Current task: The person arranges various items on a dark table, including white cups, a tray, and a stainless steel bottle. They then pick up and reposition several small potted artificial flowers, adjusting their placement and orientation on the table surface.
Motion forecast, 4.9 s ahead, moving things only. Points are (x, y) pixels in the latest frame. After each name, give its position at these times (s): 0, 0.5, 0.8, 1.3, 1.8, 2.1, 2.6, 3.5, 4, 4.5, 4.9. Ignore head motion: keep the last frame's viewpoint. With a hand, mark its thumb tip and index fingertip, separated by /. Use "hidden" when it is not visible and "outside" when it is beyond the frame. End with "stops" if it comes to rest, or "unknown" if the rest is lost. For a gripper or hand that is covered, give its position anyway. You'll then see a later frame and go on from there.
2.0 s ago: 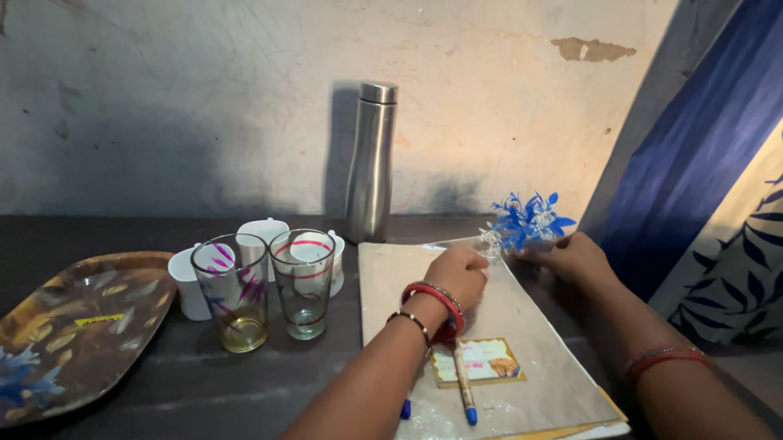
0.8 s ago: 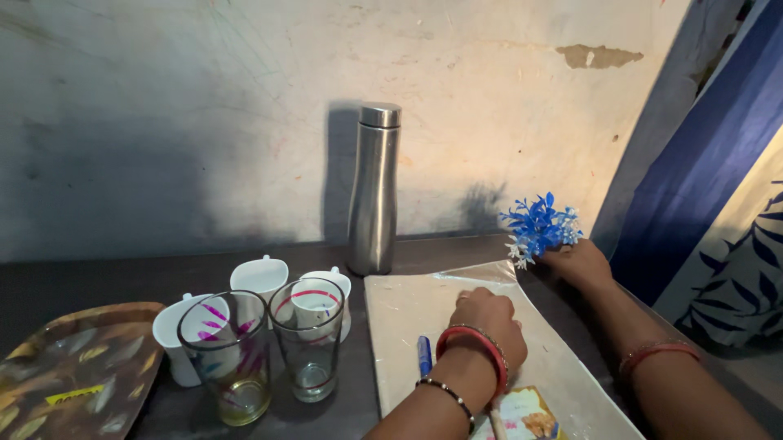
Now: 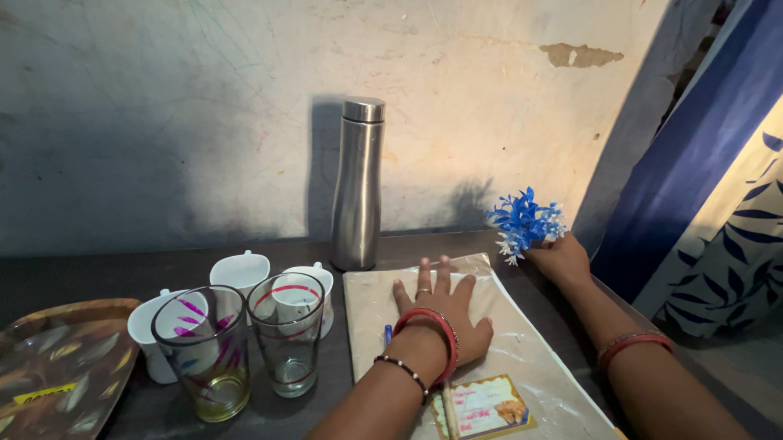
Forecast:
blue artificial plant in white pot: (529, 229) (528, 225) (527, 224) (524, 224) (529, 204) (510, 216) (524, 215) (530, 209) (525, 209) (529, 213) (523, 209)
left hand: (485, 324)/(465, 278) (485, 320)/(469, 285) (486, 320)/(469, 284) (487, 321)/(467, 286) (541, 213)/(532, 217) (525, 241)/(517, 243) (529, 253)/(522, 239) (516, 230)/(511, 210) (525, 249)/(517, 226) (512, 247)/(497, 229) (508, 247)/(493, 223)
right hand: (523, 250)/(536, 244) (530, 239)/(541, 238) (525, 241)/(537, 237) (518, 243)/(537, 231) (514, 239)/(530, 224) (521, 234)/(530, 216) (537, 234)/(549, 210) (537, 222)/(546, 218) (546, 221)/(549, 214) (545, 226)/(551, 217) (540, 226)/(543, 216)

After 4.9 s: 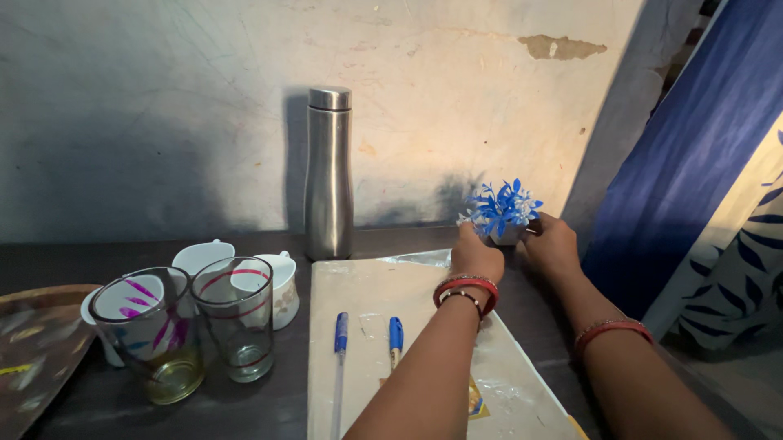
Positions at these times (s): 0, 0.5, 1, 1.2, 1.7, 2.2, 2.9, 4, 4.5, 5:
left hand: (485, 252)/(471, 227) (481, 251)/(475, 229) (480, 248)/(475, 229) (481, 250)/(474, 229) (484, 251)/(476, 229) (481, 249)/(476, 229) (473, 232)/(470, 225) (466, 231)/(455, 200) (477, 234)/(472, 209) (462, 234)/(448, 219)
right hand: (522, 231)/(526, 220) (525, 230)/(529, 219) (518, 234)/(520, 222) (527, 236)/(527, 214) (530, 236)/(528, 220) (566, 221)/(560, 210) (521, 233)/(524, 218) (529, 233)/(524, 217) (512, 232)/(525, 225) (524, 233)/(534, 223)

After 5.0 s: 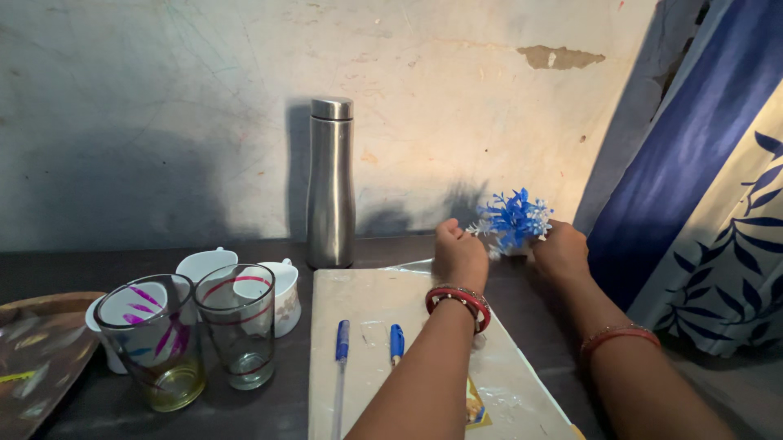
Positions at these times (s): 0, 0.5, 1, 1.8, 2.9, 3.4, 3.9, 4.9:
left hand: (469, 239)/(455, 224) (471, 241)/(464, 229) (515, 255)/(521, 239) (496, 239)/(488, 222) (486, 240)/(476, 220) (490, 242)/(496, 220) (492, 244)/(490, 223) (487, 236)/(482, 210)
right hand: (531, 237)/(541, 227) (526, 241)/(524, 223) (541, 228)/(538, 223) (562, 206)/(553, 218) (530, 226)/(533, 213) (547, 208)/(547, 213) (572, 192)/(550, 214) (591, 179)/(575, 201)

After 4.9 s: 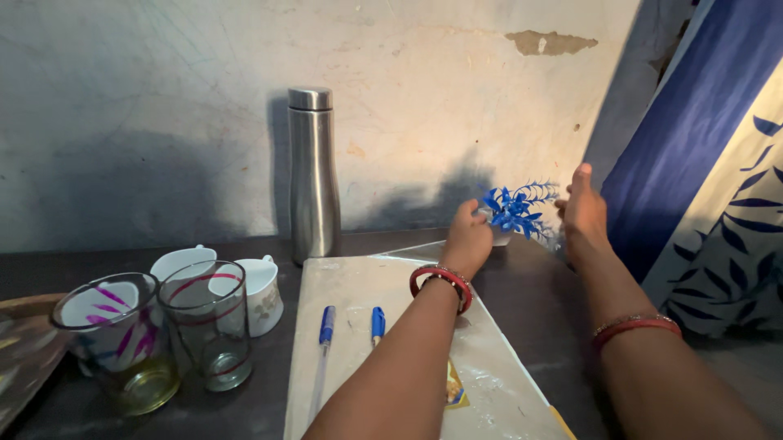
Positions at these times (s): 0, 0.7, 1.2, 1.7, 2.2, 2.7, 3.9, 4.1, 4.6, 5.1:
left hand: (480, 228)/(474, 202) (472, 95)/(484, 74) outside unknown
right hand: (585, 165)/(569, 190) (534, 12)/(495, 40) outside/(133, 11) unknown

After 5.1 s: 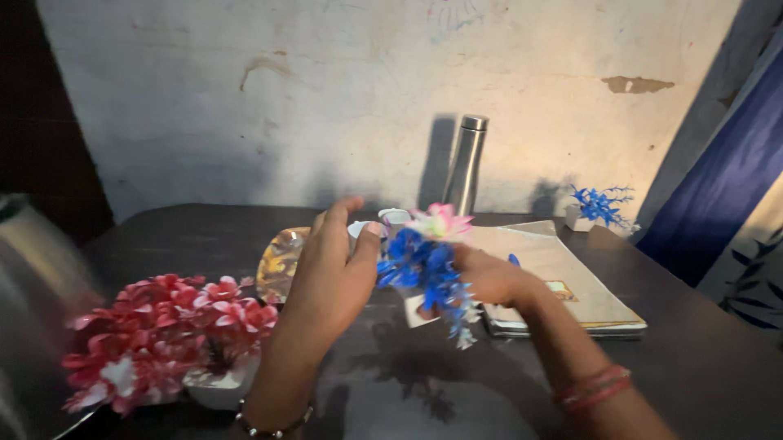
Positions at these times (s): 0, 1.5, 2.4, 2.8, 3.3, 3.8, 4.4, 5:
potted pink flower with blue leaves: (428, 266) (702, 292) (706, 314) (702, 317) (716, 322) (729, 330) (738, 335) (743, 341)
left hand: (373, 227)/(357, 202) (652, 298)/(666, 282) (666, 315)/(675, 292) (677, 323)/(693, 301) (678, 328)/(697, 307) (688, 322)/(708, 313) (691, 328)/(718, 328) (673, 283)/(704, 310)
right hand: (431, 315)/(413, 275) (687, 317)/(700, 311) (705, 339)/(737, 323) (696, 343)/(712, 335) outside outside outside (768, 368)/(779, 355)

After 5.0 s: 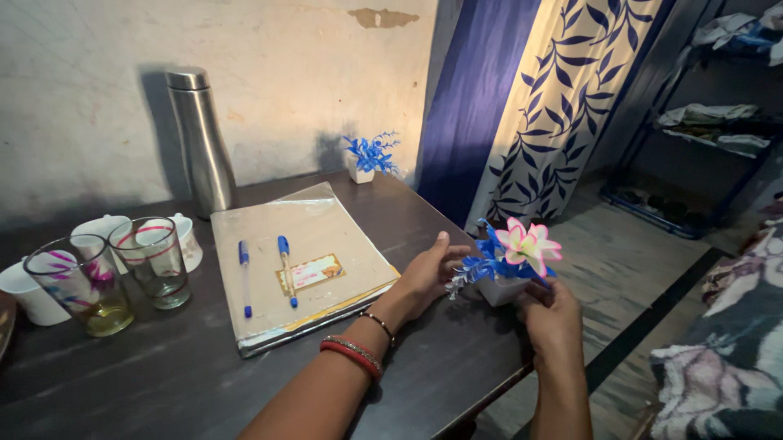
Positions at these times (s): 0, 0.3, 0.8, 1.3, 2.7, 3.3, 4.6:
left hand: (445, 237)/(473, 253) (446, 233)/(480, 257) (450, 234)/(482, 259) (456, 239)/(482, 267) (457, 244)/(478, 273) (447, 238)/(478, 266) (459, 274)/(464, 255)
right hand: (518, 294)/(525, 278) (502, 300)/(521, 276) (498, 298)/(520, 272) (497, 300)/(522, 276) (499, 301)/(522, 281) (512, 309)/(535, 286) (552, 280)/(556, 269)

